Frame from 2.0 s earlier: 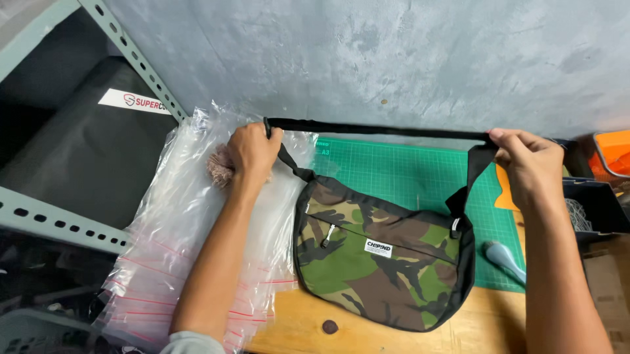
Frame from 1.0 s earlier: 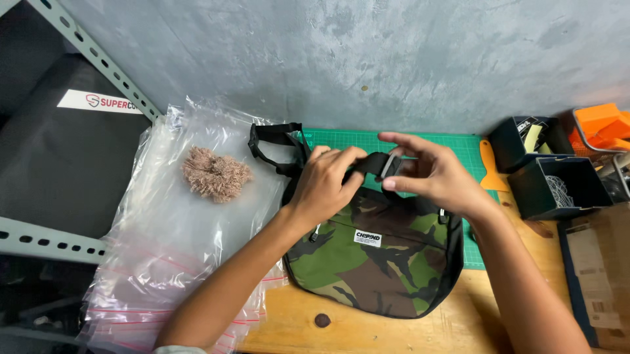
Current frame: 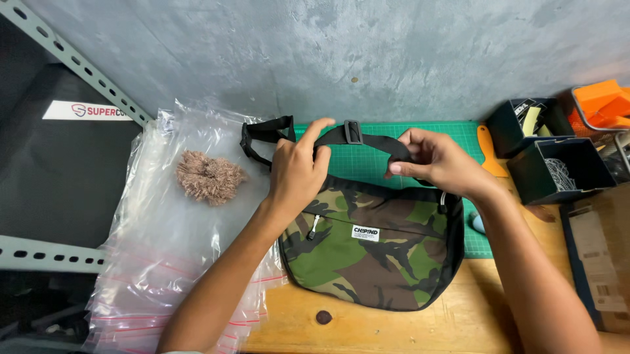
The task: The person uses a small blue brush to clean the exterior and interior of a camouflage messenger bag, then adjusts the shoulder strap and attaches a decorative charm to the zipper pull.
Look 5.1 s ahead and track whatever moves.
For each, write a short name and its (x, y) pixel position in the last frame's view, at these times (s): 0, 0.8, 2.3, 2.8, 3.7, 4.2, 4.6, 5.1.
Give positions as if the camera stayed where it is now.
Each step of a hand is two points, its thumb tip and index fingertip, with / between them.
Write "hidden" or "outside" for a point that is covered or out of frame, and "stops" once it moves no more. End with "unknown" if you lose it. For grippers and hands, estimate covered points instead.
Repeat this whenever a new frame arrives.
left hand: (319, 148)/(331, 126) (334, 151)/(344, 141) (361, 152)/(352, 123) (367, 171)/(363, 135) (370, 181)/(368, 151) (319, 128)/(320, 133) (307, 120)/(313, 125) (356, 167)/(349, 108)
right hand: (392, 171)/(392, 158) (370, 177)/(371, 174) (378, 155)/(371, 160) (378, 147)/(378, 164) (370, 179)/(371, 148) (400, 167)/(406, 139) (407, 157)/(395, 139) (387, 167)/(389, 172)

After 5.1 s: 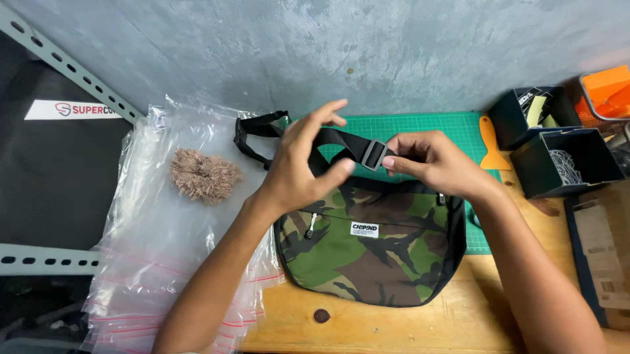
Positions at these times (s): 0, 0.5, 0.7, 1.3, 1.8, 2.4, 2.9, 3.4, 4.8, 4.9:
camouflage messenger bag with black strap: (368, 240) (370, 238) (370, 239) (370, 239) (368, 238) (369, 239) (371, 236) (383, 233) (370, 230) (371, 230)
left hand: (351, 165)/(342, 103) (375, 177)/(370, 145) (370, 168)/(363, 148) (354, 147)/(346, 146) (367, 164)/(358, 137) (368, 181)/(362, 165) (331, 141)/(320, 146) (244, 104)/(253, 101) (269, 165)/(271, 172) (267, 152)/(278, 133)
right hand: (385, 162)/(386, 168) (378, 168)/(379, 156) (379, 172)/(381, 162) (392, 153)/(392, 147) (379, 160)/(377, 150) (373, 184)/(367, 147) (424, 158)/(424, 133) (428, 181)/(429, 161) (486, 129)/(479, 133) (481, 131)/(477, 136)

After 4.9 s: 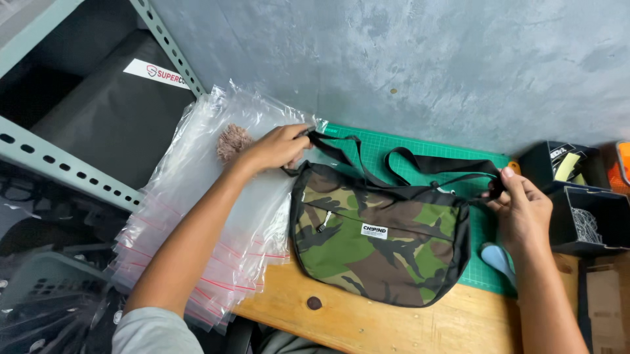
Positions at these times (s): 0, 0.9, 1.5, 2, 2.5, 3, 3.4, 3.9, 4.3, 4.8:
camouflage messenger bag with black strap: (379, 237) (381, 224) (384, 231) (382, 242) stops
left hand: (304, 142)/(316, 130) (241, 92)/(259, 112) (263, 97)/(262, 99) (290, 124)/(279, 114) (280, 118)/(270, 116) (271, 105)/(264, 105) (271, 113)/(264, 115) (274, 116)/(266, 115) (289, 128)/(273, 118) (319, 150)/(331, 134)
right hand: (506, 171)/(501, 175) (523, 167)/(517, 177) (500, 193)/(482, 196) (406, 189)/(407, 148) (378, 175)/(381, 172) (379, 171)/(389, 172) (387, 168)/(386, 159) (393, 166)/(379, 163) (372, 179)/(377, 172) (379, 173)/(382, 172)

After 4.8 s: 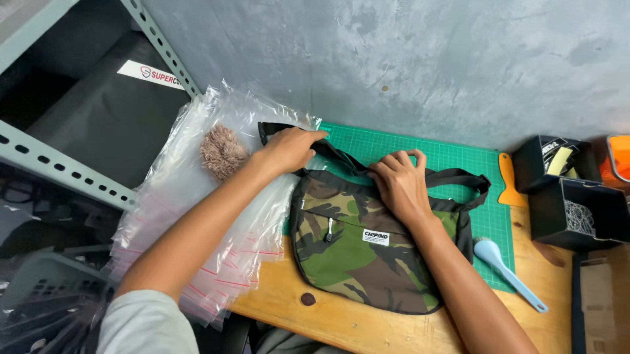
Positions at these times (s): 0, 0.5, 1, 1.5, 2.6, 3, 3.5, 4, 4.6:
left hand: (311, 150)/(324, 134) (328, 155)/(330, 142) (325, 143)/(324, 146) (346, 158)/(358, 149) (366, 189)/(364, 183) (349, 182)/(338, 174) (339, 169)/(329, 169) (350, 171)/(338, 172) (345, 166)/(352, 155)
right hand: (371, 172)/(373, 171) (375, 172)/(374, 167) (376, 174)/(376, 166) (367, 178)/(365, 174) (396, 175)/(359, 154) (391, 170)/(405, 165) (404, 182)/(411, 179) (401, 180)/(414, 183) (405, 184)/(410, 176)

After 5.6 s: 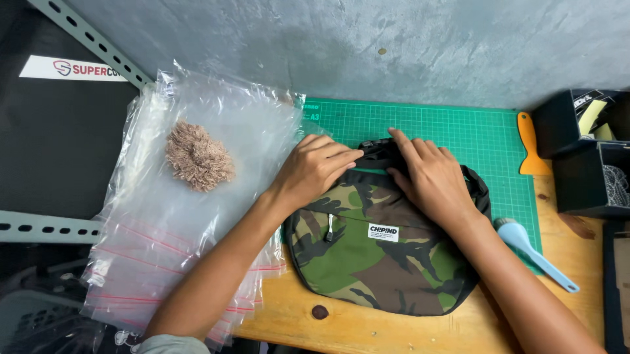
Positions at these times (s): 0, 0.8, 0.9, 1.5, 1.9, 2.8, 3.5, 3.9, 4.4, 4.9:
camouflage messenger bag with black strap: (384, 241) (384, 242) (385, 243) (388, 240) (389, 237) (394, 263) (387, 270) (386, 245) (388, 245) (386, 237)
left hand: (353, 163)/(363, 152) (344, 165)/(334, 155) (338, 161)/(335, 158) (350, 166)/(350, 160) (352, 173)/(347, 167) (363, 188)/(370, 177) (360, 209)/(353, 199) (358, 181)/(350, 164) (351, 170)/(351, 160) (368, 141)/(356, 151)
right hand: (394, 172)/(394, 134) (388, 171)/(395, 160) (388, 170)/(395, 160) (394, 166)/(401, 155) (402, 167)/(405, 151) (406, 221)/(412, 211) (400, 240)/(417, 244) (408, 216)/(409, 190) (346, 237)/(348, 192) (345, 220)/(347, 178)

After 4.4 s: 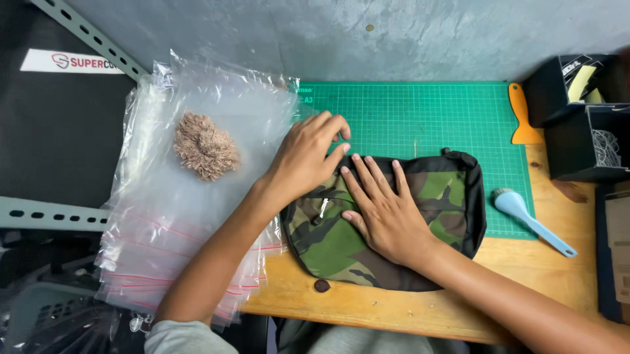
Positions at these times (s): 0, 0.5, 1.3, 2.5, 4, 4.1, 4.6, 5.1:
camouflage messenger bag with black strap: (384, 219) (382, 212) (381, 177) (375, 181) (373, 187) stops
left hand: (344, 148)/(344, 138) (357, 114)/(346, 126) (365, 172)/(359, 137) (449, 155)/(453, 150) (449, 144)/(456, 143) (449, 144)/(456, 142) (443, 147)/(455, 144) (448, 148)/(455, 144)
right hand: (343, 214)/(343, 171) (342, 198)/(342, 158) (377, 165)/(386, 132) (461, 137)/(466, 132) (466, 145)/(468, 123) (466, 146)/(467, 124) (468, 149)/(471, 122) (470, 147)/(473, 131)

